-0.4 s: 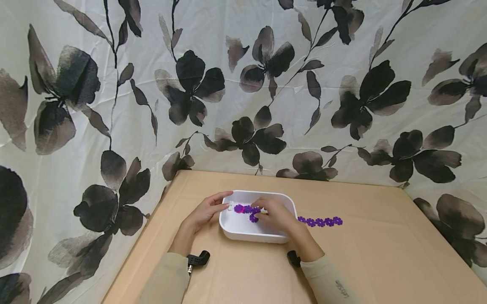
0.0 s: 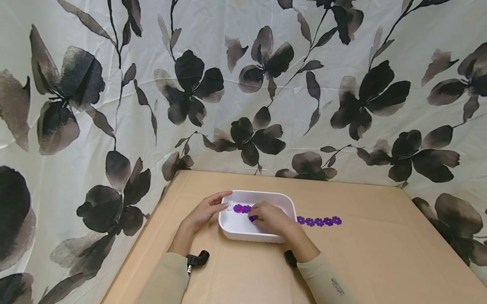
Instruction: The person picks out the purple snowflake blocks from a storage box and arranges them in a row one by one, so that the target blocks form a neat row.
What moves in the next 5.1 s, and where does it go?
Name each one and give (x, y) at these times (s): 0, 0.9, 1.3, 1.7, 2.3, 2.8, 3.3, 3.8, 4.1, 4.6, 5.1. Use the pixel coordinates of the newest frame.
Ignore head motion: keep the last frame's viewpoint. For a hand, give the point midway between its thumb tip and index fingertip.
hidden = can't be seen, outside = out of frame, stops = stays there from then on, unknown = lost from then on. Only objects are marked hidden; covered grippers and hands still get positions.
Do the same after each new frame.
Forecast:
purple snowflake block: (253, 217) (258, 209) (267, 195) (294, 187) (324, 188) (336, 200) (345, 218) (347, 224) stops
right hand: (249, 222) (255, 206) (267, 193) (296, 184) (328, 186) (340, 199) (349, 216) (351, 224) (344, 199) (302, 186) (262, 202)

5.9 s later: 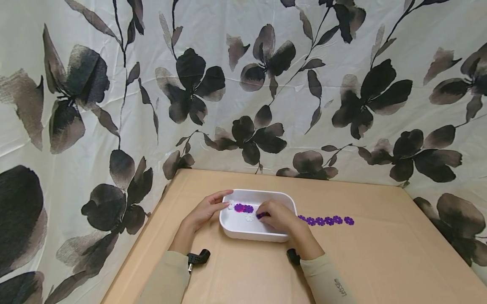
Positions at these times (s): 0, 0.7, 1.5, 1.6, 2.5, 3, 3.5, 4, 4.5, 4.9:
purple snowflake block: (260, 215) (260, 217) (267, 206) (271, 203) (337, 197) (358, 220) (360, 229) stops
right hand: (257, 218) (257, 218) (264, 206) (268, 202) (337, 196) (360, 218) (362, 227) (361, 227) (361, 216) (352, 196)

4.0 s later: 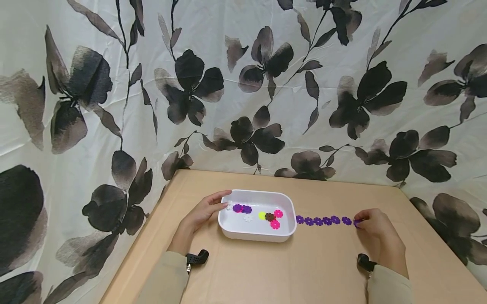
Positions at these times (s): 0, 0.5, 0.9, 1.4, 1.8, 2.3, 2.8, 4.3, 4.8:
purple snowflake block: (247, 209) (247, 209) (247, 209) (247, 209) (247, 209) (248, 209) (257, 211) (272, 195) (307, 190)
right hand: (358, 223) (358, 213) (349, 193) (286, 192) (255, 198) (246, 214) (253, 215) (270, 197) (308, 188)

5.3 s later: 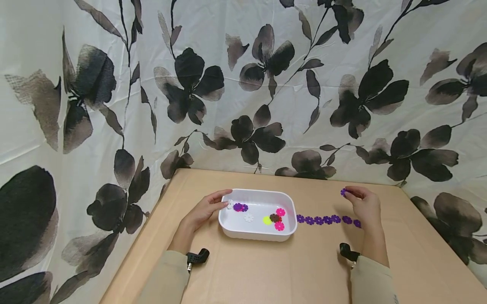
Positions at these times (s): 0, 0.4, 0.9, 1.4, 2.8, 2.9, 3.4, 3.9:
purple snowflake block: (344, 193) (362, 203) (370, 222) stops
right hand: (347, 191) (365, 202) (374, 222) (371, 218) (248, 199) (244, 201) (236, 212) (241, 214)

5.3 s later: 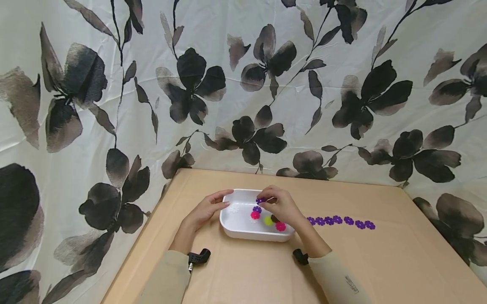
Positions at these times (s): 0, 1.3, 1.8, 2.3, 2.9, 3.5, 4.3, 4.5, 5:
purple snowflake block: (260, 201) (361, 204) (380, 222) stops
right hand: (257, 202) (364, 203) (382, 222) (384, 226) (374, 206) (309, 187) (261, 204) (257, 209) (256, 214)

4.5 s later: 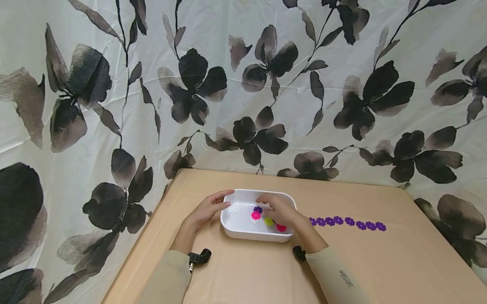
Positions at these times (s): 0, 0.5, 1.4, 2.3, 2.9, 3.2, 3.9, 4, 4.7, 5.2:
purple snowflake block: (258, 209) (260, 210) (263, 211) (264, 210) (283, 187) (305, 178) (362, 187) (370, 193) (389, 218) (390, 224)
right hand: (258, 209) (257, 213) (260, 217) (258, 216) (282, 187) (307, 179) (365, 187) (373, 192) (394, 218) (396, 224)

